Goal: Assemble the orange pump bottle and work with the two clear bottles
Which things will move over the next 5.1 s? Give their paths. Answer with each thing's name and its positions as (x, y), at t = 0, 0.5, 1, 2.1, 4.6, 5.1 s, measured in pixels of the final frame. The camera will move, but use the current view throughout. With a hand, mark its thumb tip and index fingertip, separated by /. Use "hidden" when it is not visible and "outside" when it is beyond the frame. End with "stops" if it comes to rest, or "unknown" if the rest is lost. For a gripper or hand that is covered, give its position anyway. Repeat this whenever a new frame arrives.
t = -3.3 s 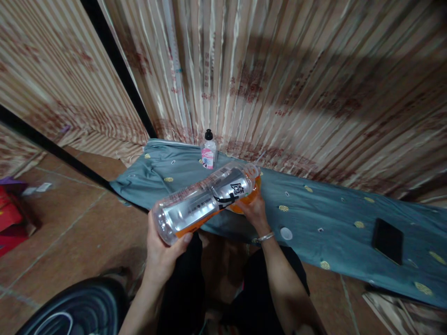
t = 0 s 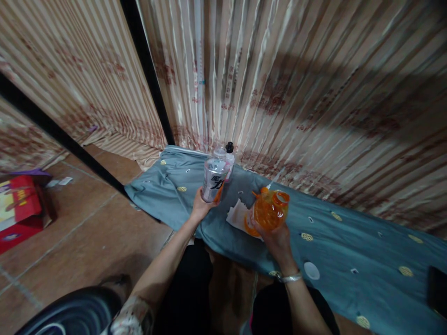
orange pump head with tube: (264, 191) (264, 191) (264, 191) (264, 191) (373, 198) hidden

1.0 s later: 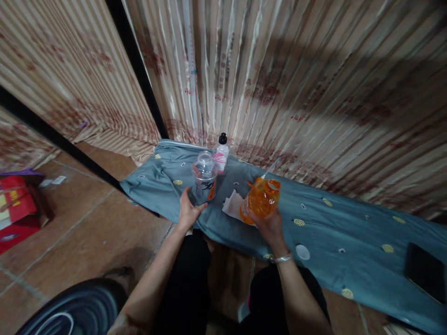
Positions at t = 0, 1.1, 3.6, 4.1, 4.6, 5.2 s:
orange pump head with tube: (258, 180) (258, 180) (356, 181) outside outside (287, 177)
right hand: (246, 207)/(258, 193) (248, 209)/(265, 187) (338, 181)/(346, 161) outside (416, 203)/(415, 184) (268, 190)/(271, 188)

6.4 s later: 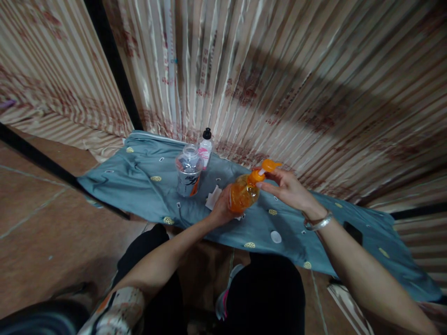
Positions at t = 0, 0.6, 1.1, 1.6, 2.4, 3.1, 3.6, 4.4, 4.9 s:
left hand: (244, 202)/(241, 188) (243, 200)/(241, 188) (245, 200)/(243, 189) (244, 213)/(243, 188) unknown

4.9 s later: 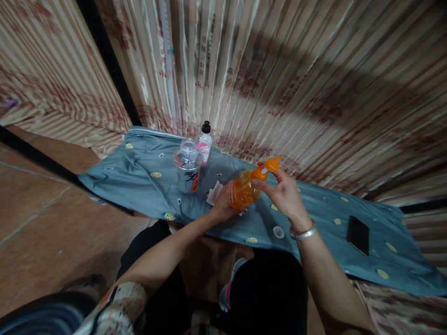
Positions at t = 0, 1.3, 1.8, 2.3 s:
orange soap bottle: (245, 189) (245, 190) (245, 188) (233, 182)
orange pump head with tube: (267, 168) (265, 168) (252, 159) (243, 153)
left hand: (246, 210)/(242, 185) (246, 210)/(241, 185) (247, 209)/(240, 186) (236, 204)/(227, 179)

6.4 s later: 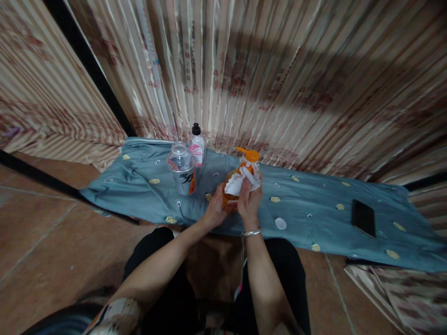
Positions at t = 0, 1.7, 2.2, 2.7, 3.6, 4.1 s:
orange soap bottle: (235, 189) (239, 187) (244, 186) (248, 184) (246, 185) hidden
orange pump head with tube: (250, 158) (253, 161) (259, 162) (259, 159) (257, 159) hidden
white paper tissue: (242, 181) (238, 182) (238, 202) (249, 188) (235, 216) (235, 207)
left hand: (238, 205)/(230, 183) (238, 213)/(238, 193) (224, 209)/(232, 192) (227, 213)/(236, 196) (254, 206)/(237, 172) unknown
right hand: (246, 179)/(244, 166) (230, 180)/(257, 167) (234, 199)/(246, 188) (235, 184)/(261, 174) (234, 204)/(243, 195) (224, 204)/(231, 187)

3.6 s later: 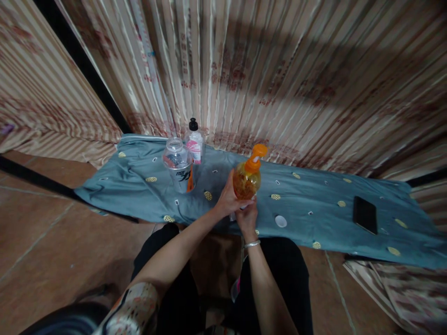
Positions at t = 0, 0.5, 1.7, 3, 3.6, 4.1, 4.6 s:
orange soap bottle: (246, 182) hidden (201, 195) (236, 193) (272, 175) (277, 176) (289, 170)
orange pump head with tube: (257, 155) hidden (192, 160) (246, 167) (302, 140) (298, 149) (315, 146)
white paper tissue: (234, 214) (234, 205) (234, 191) hidden (226, 194) stops
right hand: (234, 202)/(243, 192) (223, 202)/(230, 184) (220, 197)/(237, 185) (221, 203)/(237, 187) (266, 178)/(270, 173) (275, 183)/(275, 175) (292, 180)/(290, 167)

